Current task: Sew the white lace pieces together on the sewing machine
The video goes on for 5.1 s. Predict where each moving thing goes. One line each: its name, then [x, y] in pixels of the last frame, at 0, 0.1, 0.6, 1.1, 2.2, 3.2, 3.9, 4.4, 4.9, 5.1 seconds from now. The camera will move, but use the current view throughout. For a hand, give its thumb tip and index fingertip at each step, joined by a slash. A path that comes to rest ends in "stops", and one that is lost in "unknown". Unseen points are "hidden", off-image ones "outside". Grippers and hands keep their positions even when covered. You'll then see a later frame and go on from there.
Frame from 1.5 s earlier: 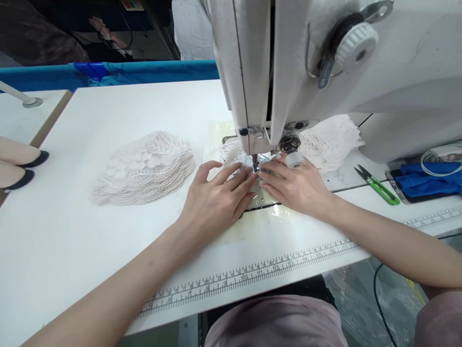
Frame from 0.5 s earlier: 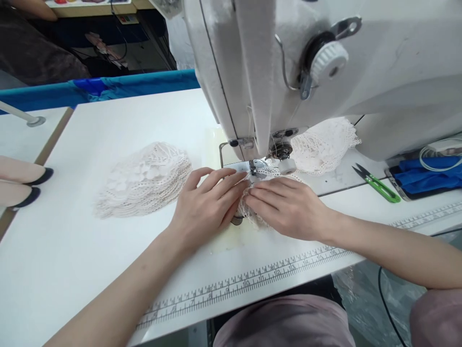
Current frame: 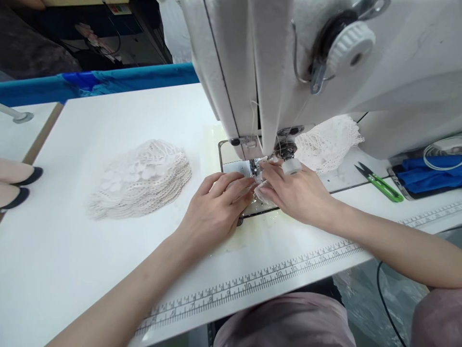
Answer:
white lace piece: [260, 189] [261, 188] [262, 184] [264, 181] [262, 171] [260, 169] [260, 169] [261, 214] [253, 230] [251, 232]
left hand: [244, 198]/[257, 194] [244, 200]/[255, 197] [242, 201]/[256, 193] [250, 203]/[263, 196] [246, 194]/[257, 185] [245, 190]/[252, 181] [245, 187]/[252, 172] [249, 206]/[258, 205] [234, 194]/[220, 213] [232, 193]/[216, 210]
right hand: [262, 187]/[264, 177] [263, 183]/[264, 173] [266, 183]/[261, 176] [276, 187]/[265, 191] [277, 185]/[264, 191] [275, 186]/[259, 186] [275, 181]/[259, 177] [268, 223]/[268, 214] [267, 221]/[260, 210] [272, 233]/[267, 219]

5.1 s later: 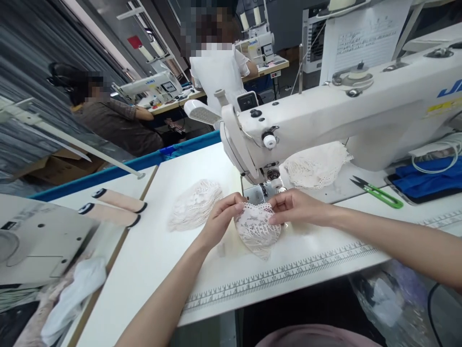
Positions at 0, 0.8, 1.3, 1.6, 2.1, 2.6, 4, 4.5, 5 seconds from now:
white lace piece: [257, 227] [255, 227] [254, 227] [254, 226] [267, 223] [267, 243] [197, 203] stops
left hand: [244, 203]/[237, 215] [243, 203]/[237, 214] [242, 203]/[235, 214] [250, 214]/[246, 213] [263, 232]/[268, 233] [287, 298]/[302, 287] [187, 186]/[192, 183] [213, 211]/[219, 194] [278, 223]/[283, 214]
right hand: [268, 226]/[267, 219] [268, 230]/[263, 221] [268, 229]/[266, 223] [269, 229]/[266, 222] [268, 213]/[262, 216] [267, 210]/[263, 215] [207, 200]/[210, 184] [260, 233]/[246, 233] [312, 180]/[310, 181]

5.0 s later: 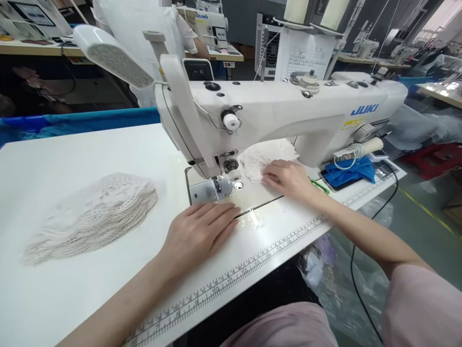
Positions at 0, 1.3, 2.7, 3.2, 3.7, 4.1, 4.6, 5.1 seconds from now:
white lace piece: [266, 159] [232, 233] hidden hidden [231, 249] [226, 237] [222, 242] [234, 233]
left hand: [235, 222]/[240, 211] [224, 215]/[215, 214] unknown
right hand: [268, 175]/[266, 177] [223, 215]/[225, 212] unknown

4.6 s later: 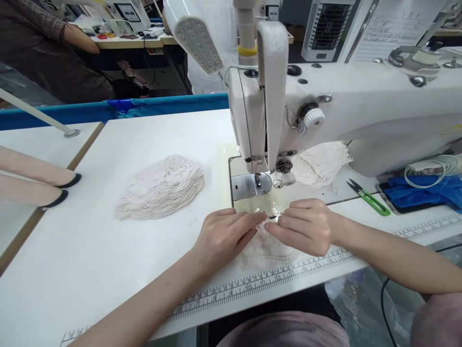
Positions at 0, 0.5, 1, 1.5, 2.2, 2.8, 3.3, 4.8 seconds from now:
white lace piece: [266, 244] [271, 233] [270, 221] [269, 212] [267, 210] [263, 202] [264, 194] [259, 193]
left hand: [258, 221]/[266, 218] [260, 215]/[258, 203] [262, 217]/[270, 202] [261, 210]/[265, 193] [261, 209]/[265, 192] [262, 220]/[257, 209] [253, 205]/[258, 202] [254, 215]/[267, 204]
right hand: [273, 229]/[274, 231] [268, 201]/[268, 207] [275, 192]/[269, 192] [269, 196]/[270, 189] [270, 193]/[270, 185] [274, 219]/[273, 209] [275, 204]/[272, 202] [274, 199]/[272, 206]

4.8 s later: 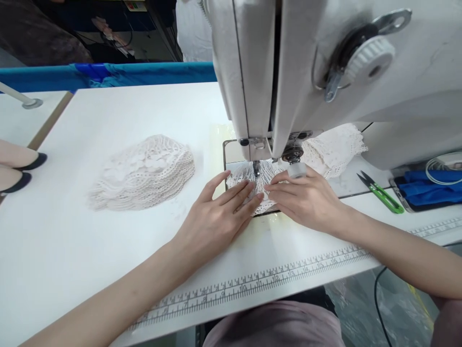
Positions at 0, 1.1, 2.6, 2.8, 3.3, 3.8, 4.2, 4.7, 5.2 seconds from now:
white lace piece: [258, 184] [260, 172] [252, 166] [252, 165] [251, 162] [247, 159] [250, 157] [251, 194] [261, 201]
left hand: [251, 210]/[266, 197] [257, 175]/[260, 185] [255, 200]/[260, 184] [254, 201]/[258, 185] [253, 196]/[258, 181] [254, 195]/[258, 180] [250, 190]/[255, 176] [243, 190]/[253, 183] [258, 203]/[261, 185]
right hand: [275, 192]/[272, 200] [266, 178]/[265, 179] [267, 188]/[264, 181] [268, 193]/[264, 183] [267, 189]/[264, 181] [267, 185]/[269, 182] [267, 184]/[270, 183] [276, 185]/[260, 185] [279, 183]/[268, 183]

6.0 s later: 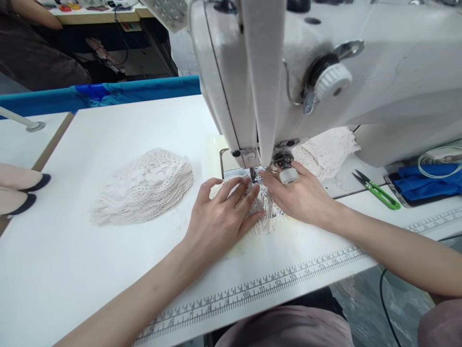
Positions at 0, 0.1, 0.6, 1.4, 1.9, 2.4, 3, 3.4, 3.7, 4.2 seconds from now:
white lace piece: [261, 203] [262, 203] [256, 197] [256, 194] [255, 191] [254, 187] [249, 177] [248, 175] [246, 172] [244, 166]
left hand: [261, 208]/[260, 189] [260, 207]/[260, 188] [260, 229]/[257, 214] [251, 214]/[257, 198] [248, 209]/[258, 195] [250, 208]/[259, 194] [252, 209]/[258, 195] [253, 208]/[256, 193] [254, 209]/[255, 191] [254, 202]/[254, 183]
right hand: [273, 187]/[265, 183] [274, 187]/[264, 183] [272, 201]/[265, 200] [269, 203]/[265, 206] [268, 198]/[262, 200] [268, 197]/[259, 197] [267, 198]/[262, 197] [264, 200]/[261, 194] [265, 196]/[261, 191] [263, 192]/[265, 186]

